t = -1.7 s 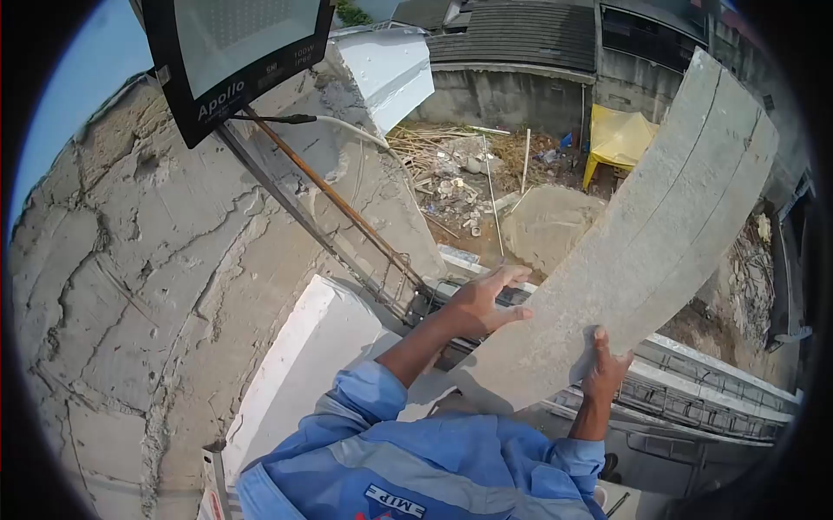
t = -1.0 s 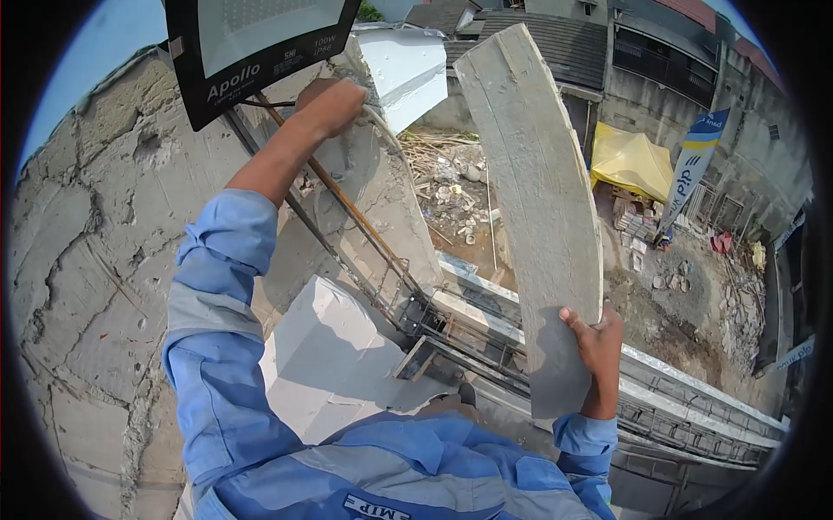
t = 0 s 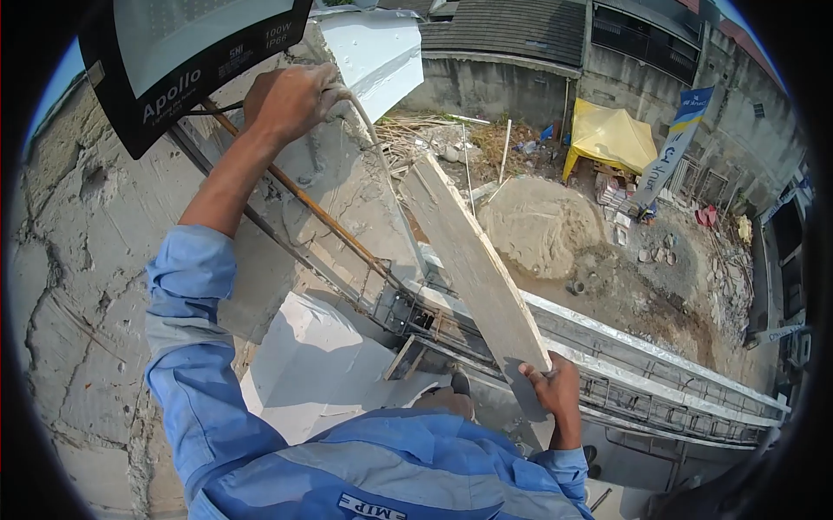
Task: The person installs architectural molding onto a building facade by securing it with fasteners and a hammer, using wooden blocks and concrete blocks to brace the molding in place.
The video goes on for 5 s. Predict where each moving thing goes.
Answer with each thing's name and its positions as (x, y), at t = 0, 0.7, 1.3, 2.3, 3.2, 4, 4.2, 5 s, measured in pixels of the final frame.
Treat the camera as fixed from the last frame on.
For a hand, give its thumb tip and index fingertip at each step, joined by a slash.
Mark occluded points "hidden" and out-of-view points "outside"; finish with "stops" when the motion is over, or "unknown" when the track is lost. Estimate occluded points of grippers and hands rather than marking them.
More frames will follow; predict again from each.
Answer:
long cement-stained wooden plank: (479, 286) (437, 243) (432, 244) (453, 251) (412, 245) (385, 166) stops
white and black power cable: (351, 99) (352, 104) (361, 120) (367, 123) (372, 140) stops
left hand: (347, 94)/(329, 83) (355, 109)/(330, 98) (352, 136)/(343, 114) (357, 125)/(335, 110) (362, 140)/(343, 123) stops
right hand: (524, 369)/(538, 353) (508, 338)/(521, 328) (499, 336)/(515, 332) (522, 347)/(541, 340) (450, 349)/(456, 320) (386, 235)/(397, 215) (388, 242)/(399, 219) (392, 247)/(400, 220)

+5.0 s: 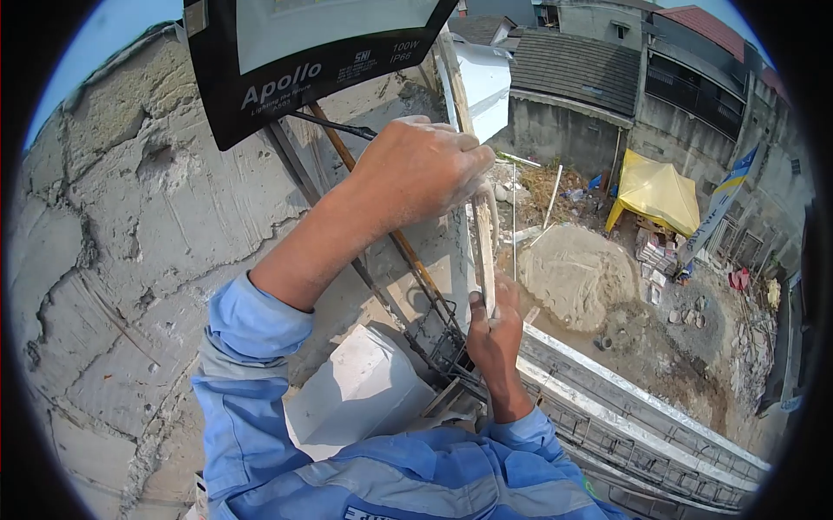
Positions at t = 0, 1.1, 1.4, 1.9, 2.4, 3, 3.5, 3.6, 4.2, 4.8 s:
long cement-stained wooden plank: (482, 221) (469, 199) (470, 197) (469, 199) (465, 216) (467, 221) (473, 260) (479, 276) (500, 294) (539, 378)
black Apollo floodlight: (312, 39) (304, 4) (316, 10) (326, 28) (270, 87) stops
white and black power cable: (487, 192) (453, 173) (453, 173) (453, 173) (452, 186) (459, 170) (455, 153) (455, 160) (457, 160) (437, 170)
left hand: (483, 187)/(471, 163) outside/(178, 27) outside outside (449, 186)/(443, 167) (455, 171)/(447, 150) (450, 156)/(444, 132) (448, 164)/(441, 139) (443, 158)/(441, 138) (431, 167)/(432, 151)
right hand: (479, 299)/(490, 273) (476, 299)/(488, 270) (475, 301)/(489, 270) (476, 302)/(487, 269) (465, 306)/(480, 267) (475, 312)/(487, 271) (478, 362)/(491, 333) (480, 378)/(492, 350) (516, 395)/(525, 367) (575, 470)/(577, 455)

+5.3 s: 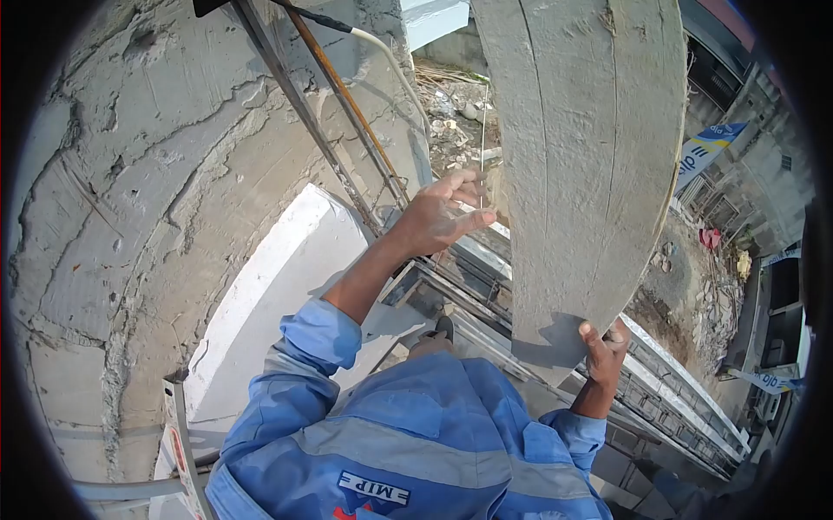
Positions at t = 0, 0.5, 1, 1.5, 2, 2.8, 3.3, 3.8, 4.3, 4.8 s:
long cement-stained wooden plank: (586, 169) (629, 176) (504, 49) (453, 50) (488, 57) (596, 111) (583, 88) (595, 80) (598, 96) (638, 125)
black Apollo floodlight: (211, 5) (211, 5) (211, 5) (211, 5) (211, 5) (211, 5) hidden outside outside outside
left hand: (492, 219)/(476, 182) (514, 236)/(504, 198) (433, 164)/(405, 140) (400, 98)/(370, 82) (374, 33)/(361, 25) (234, 9)/(152, 31) unknown
right hand: (584, 326)/(587, 313) (575, 269)/(583, 258) (466, 184)/(471, 185) (459, 169)/(466, 165) (477, 166)/(484, 165) (541, 193)/(540, 198) (528, 186)/(530, 191) (526, 188)/(527, 199) (520, 200)/(522, 215) (540, 206)/(541, 210)

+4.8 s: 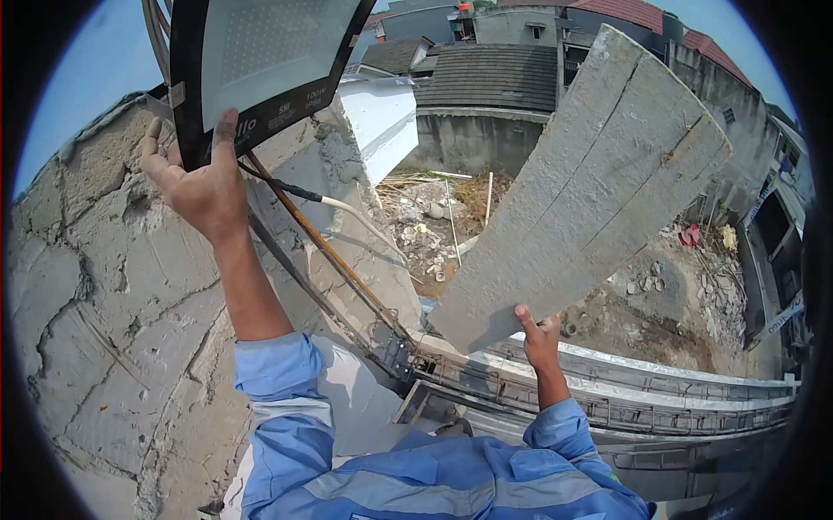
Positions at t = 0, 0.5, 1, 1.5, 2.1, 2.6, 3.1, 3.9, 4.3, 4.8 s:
long cement-stained wooden plank: (586, 201) (566, 187) (548, 187) (614, 209) (746, 376) (717, 408) (615, 429) (599, 389) (591, 395) (598, 396)
black Apollo floodlight: (267, 58) (265, 64) (286, 57) hidden hidden hidden hidden hidden hidden hidden
left hand: (230, 108)/(176, 118) (247, 89)/(187, 79) (220, 132)/(193, 142) (510, 259)/(494, 226) (657, 480)/(653, 457) (681, 473)/(682, 450) (621, 468)/(614, 438) (606, 405)/(598, 381) (599, 403)/(589, 376) (600, 407)/(598, 380)
right hand: (518, 309)/(521, 310) (503, 302)/(508, 306) (513, 314)/(510, 310) (631, 385)/(630, 368) outside unknown

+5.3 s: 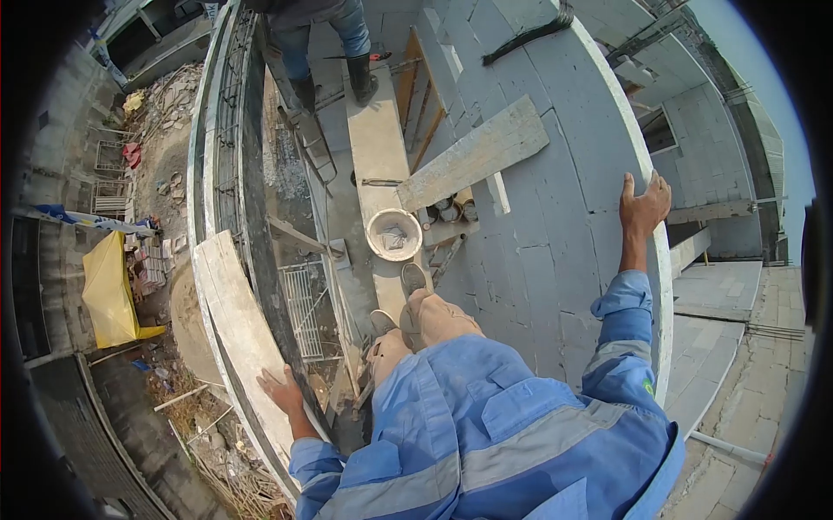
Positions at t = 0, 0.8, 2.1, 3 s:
long cement-stained wooden plank: (250, 344) (270, 387) stops
cracked grey wooden plank: (475, 155) (470, 148) (234, 243) (215, 343)
left hand: (284, 366)/(259, 370) (346, 388)/(326, 397) (225, 330)/(223, 312) (238, 430)/(231, 402)
right hand: (625, 177)/(653, 170) (501, 150)/(507, 153) (224, 267)/(230, 248) (252, 405)/(240, 377)

